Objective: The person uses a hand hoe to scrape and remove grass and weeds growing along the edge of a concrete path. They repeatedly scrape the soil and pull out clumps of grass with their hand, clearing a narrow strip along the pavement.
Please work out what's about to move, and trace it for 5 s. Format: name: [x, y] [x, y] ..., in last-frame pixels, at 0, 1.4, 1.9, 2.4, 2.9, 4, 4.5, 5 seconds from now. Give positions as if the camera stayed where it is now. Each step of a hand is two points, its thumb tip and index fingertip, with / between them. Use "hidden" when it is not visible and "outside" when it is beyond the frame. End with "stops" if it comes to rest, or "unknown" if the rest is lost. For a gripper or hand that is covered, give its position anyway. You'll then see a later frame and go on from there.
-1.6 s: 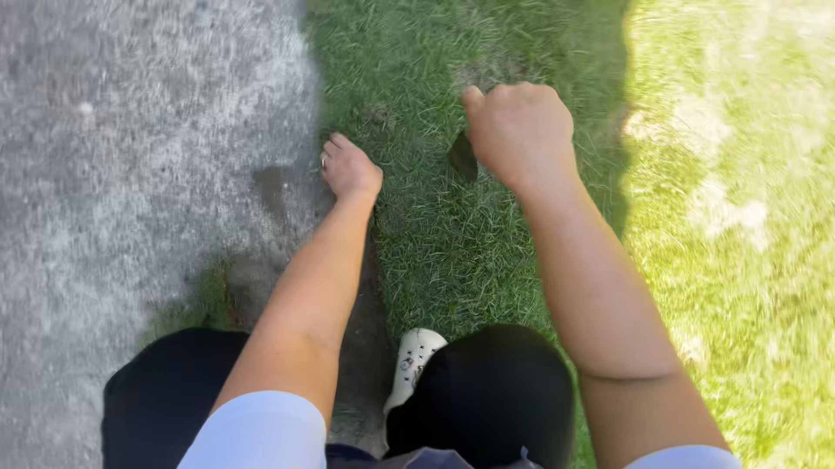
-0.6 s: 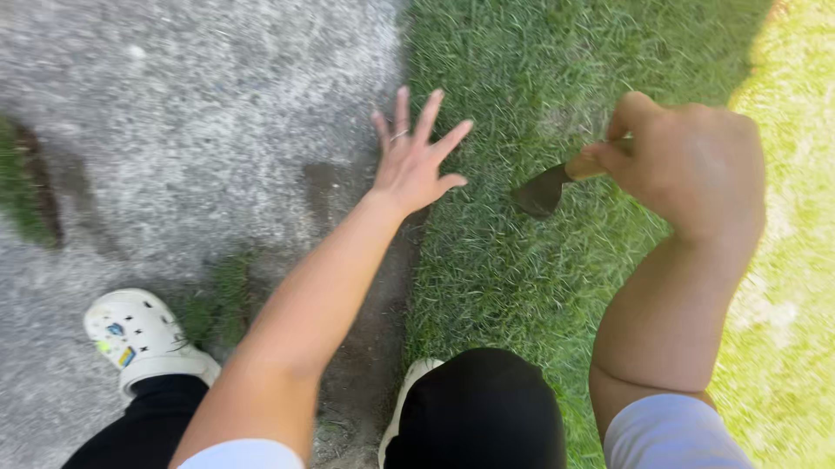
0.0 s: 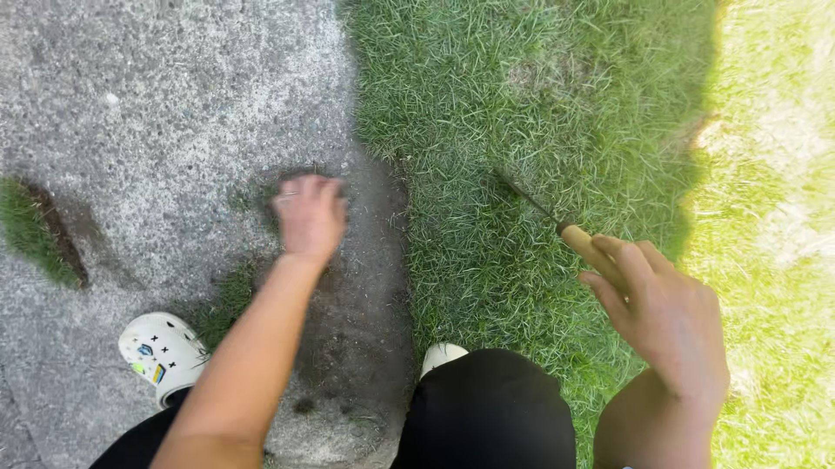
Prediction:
wooden-handled hoe blade: [555, 219] [483, 82] [488, 98] [447, 63] [475, 107] [404, 183] [403, 175] [402, 166]
left hand: [341, 202]/[335, 183] [254, 330]/[235, 303] [236, 246]/[222, 210] [325, 136]/[326, 111] [308, 125]/[318, 73] [312, 146]/[289, 102] [307, 137]/[284, 93] [308, 142]/[290, 107]
right hand: [583, 271]/[607, 241] [497, 44]/[521, 27] [472, 12]/[474, 7] [450, 51]/[491, 31] [477, 152]/[518, 169] [392, 228]/[409, 233] [396, 218]/[410, 227] [394, 206]/[406, 212]

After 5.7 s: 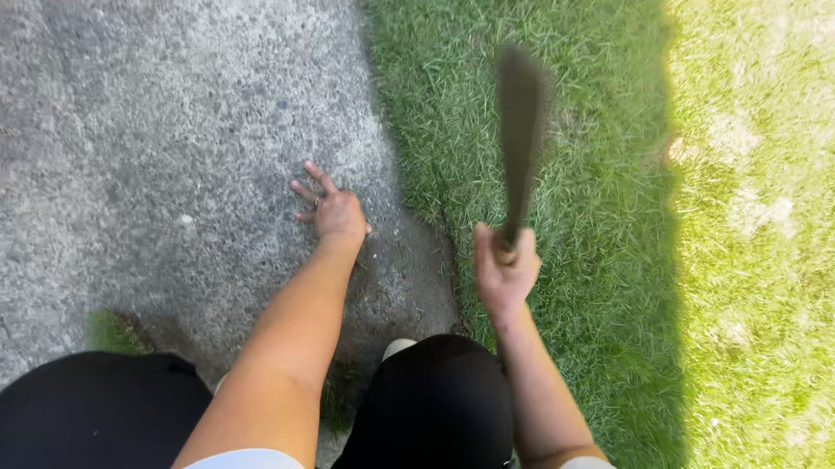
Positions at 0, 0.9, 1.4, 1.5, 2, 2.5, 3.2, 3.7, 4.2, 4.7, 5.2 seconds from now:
wooden-handled hoe blade: [518, 169] [446, 141] [437, 153] [464, 111] [434, 93] [425, 104] outside [436, 44] [439, 197] [445, 204] [446, 228]
left hand: [367, 230]/[346, 205] [362, 222]/[343, 199] [354, 219]/[344, 205] [356, 221]/[346, 207] [353, 209]/[346, 197] [358, 207]/[351, 194] [353, 209]/[350, 203] [351, 214]/[347, 198] [367, 233]/[348, 207] stops
right hand: [479, 242]/[484, 249] [440, 199]/[452, 196] [430, 196]/[444, 192] [452, 184]/[465, 186] [431, 163]/[444, 164] [418, 142]/[436, 137] [445, 91]/[458, 97] [433, 131]/[450, 132] [436, 234]/[446, 226] [446, 246]/[455, 246] [441, 281]/[451, 271]

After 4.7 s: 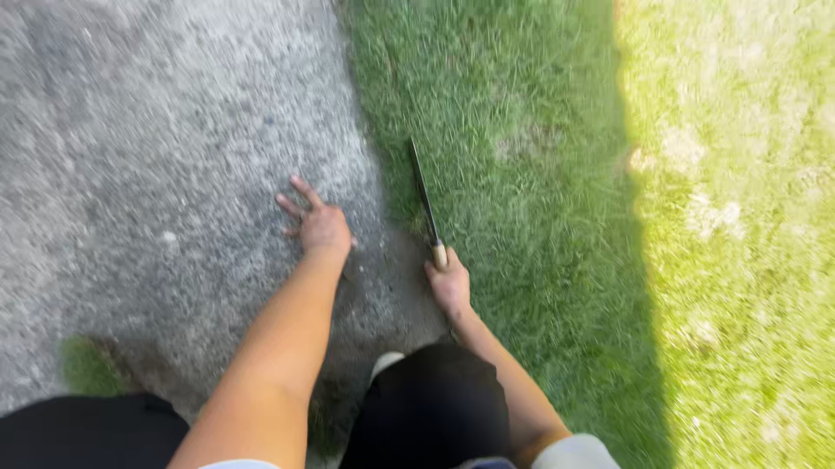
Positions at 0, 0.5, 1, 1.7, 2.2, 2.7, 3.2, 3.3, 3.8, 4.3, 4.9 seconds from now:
wooden-handled hoe blade: [428, 208] [429, 234] [435, 291] [418, 245] [424, 220] [442, 277] [415, 233] [417, 257] [402, 184] [409, 166] [398, 123]
narrow clump of grass sod: hidden hidden [409, 202] [402, 190] [412, 169] [398, 162] [378, 163] [377, 160] [336, 175] [252, 156] [251, 155]
thick clump of grass sod: hidden hidden hidden hidden hidden hidden hidden hidden [385, 100] [394, 99] [371, 70]
left hand: [355, 237]/[332, 217] [354, 235]/[328, 211] [353, 235]/[327, 212] [348, 230]/[330, 207] [363, 228]/[332, 197] [394, 175]/[398, 165] [384, 190]/[366, 159] [375, 180]/[365, 160] [327, 158]/[326, 149] [303, 187]/[286, 176] [318, 200]/[308, 190]
right hand: [430, 249]/[439, 249] [426, 285]/[435, 276] [456, 340]/[452, 334] [441, 287]/[435, 293] [431, 259]/[424, 265] [462, 323]/[459, 309] [432, 286]/[431, 267] [439, 306]/[435, 287] [421, 225]/[418, 211] [416, 199]/[415, 186] [400, 151]/[403, 137]

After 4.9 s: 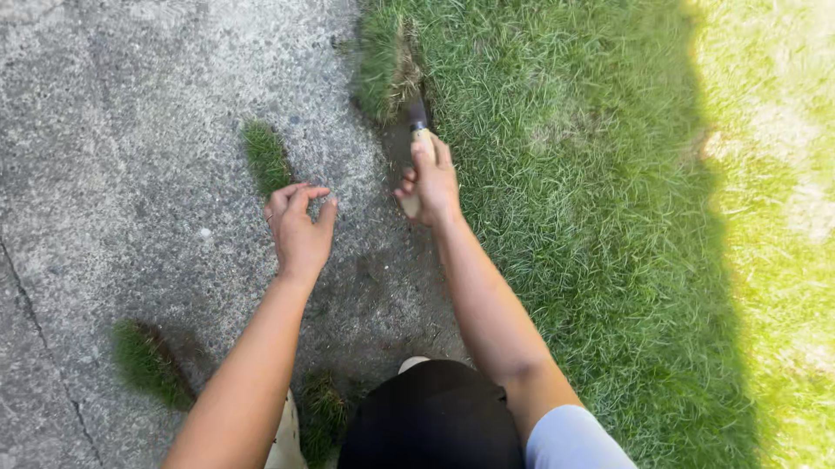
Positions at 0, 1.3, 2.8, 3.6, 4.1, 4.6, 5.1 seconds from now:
wooden-handled hoe blade: [417, 120] [552, 103] [540, 111] [536, 113] [536, 114] [533, 113] [535, 107]
narrow clump of grass sod: [267, 159] [267, 159] [267, 159] [267, 159] [267, 159] [164, 164] [148, 173]
thick clump of grass sod: [385, 65] [375, 188] [375, 188] [313, 173] [271, 165] [201, 153] [182, 157]
left hand: [334, 202]/[324, 192] [352, 151]/[328, 126] [357, 172]/[351, 175] [310, 160]/[296, 162] [285, 168]/[240, 142] [232, 159]/[214, 127] [364, 208]/[368, 167]
right hand: [419, 149]/[425, 134] [570, 99]/[592, 86] [563, 105]/[588, 97] [561, 111]/[586, 102] [562, 107]/[586, 99] [560, 110]/[584, 103] [520, 113]/[579, 96]

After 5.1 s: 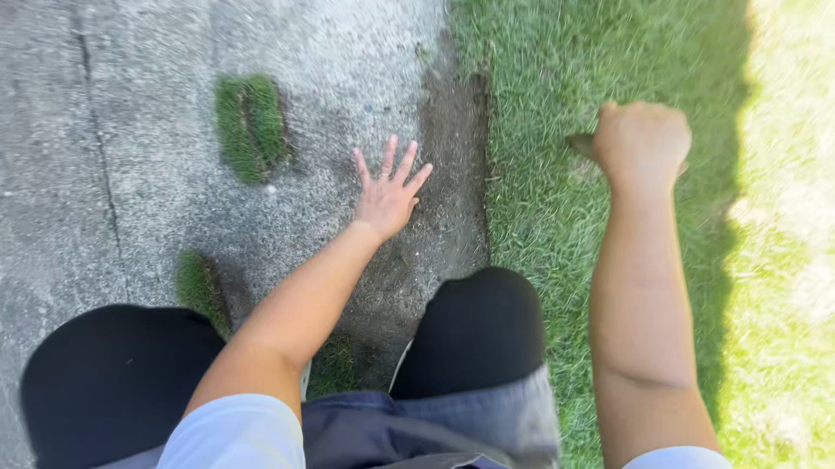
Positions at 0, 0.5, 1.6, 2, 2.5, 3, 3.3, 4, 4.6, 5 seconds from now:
wooden-handled hoe blade: [583, 145] [595, 156] outside [506, 62] [508, 50] [506, 29] [491, 10] outside outside outside
left hand: [413, 196]/[425, 162] [290, 19]/outside [430, 24]/[431, 21] [462, 62]/[456, 30] [454, 44]/[454, 37] [450, 45]/[451, 37] stops
right hand: [569, 147]/[623, 144] [589, 154]/[628, 150] [540, 66]/[557, 72] [497, 113]/[507, 120] [503, 98]/[506, 107] [505, 75]/[506, 88] [497, 46]/[501, 56] [504, 37]/[503, 51] outside outside

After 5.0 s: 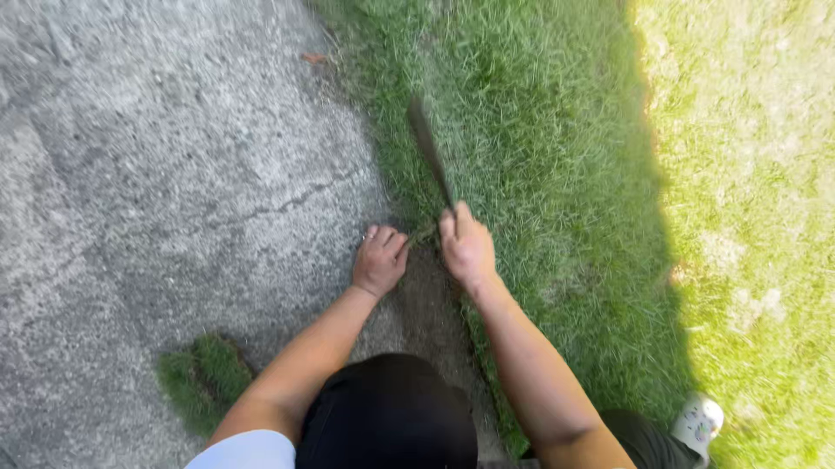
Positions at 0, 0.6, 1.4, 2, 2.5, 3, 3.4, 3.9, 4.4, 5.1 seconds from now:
wooden-handled hoe blade: [434, 159] [440, 118] [407, 94] [403, 126] [455, 331] [434, 303] [414, 288] [433, 260] [391, 156] [404, 177]
ragged clump of grass and soil: hidden hidden hidden hidden [408, 188] [410, 191] [397, 193] [414, 195] [409, 169] [374, 160]
left hand: [404, 250]/[401, 247] [404, 251]/[401, 246] [406, 254]/[403, 247] [404, 249]/[400, 244] [417, 228]/[420, 216] [404, 220]/[410, 213] [399, 224]/[379, 187] [403, 189]/[409, 185] [395, 169]/[402, 166] [346, 180]/[350, 171]
right hand: [444, 212]/[447, 214] [451, 187]/[454, 193] [422, 136]/[426, 142] [420, 163]/[429, 169] [469, 355]/[462, 370] [442, 311]/[433, 315] [434, 339]/[425, 323] [451, 321]/[444, 311] [425, 235]/[416, 234] [421, 235]/[426, 222]

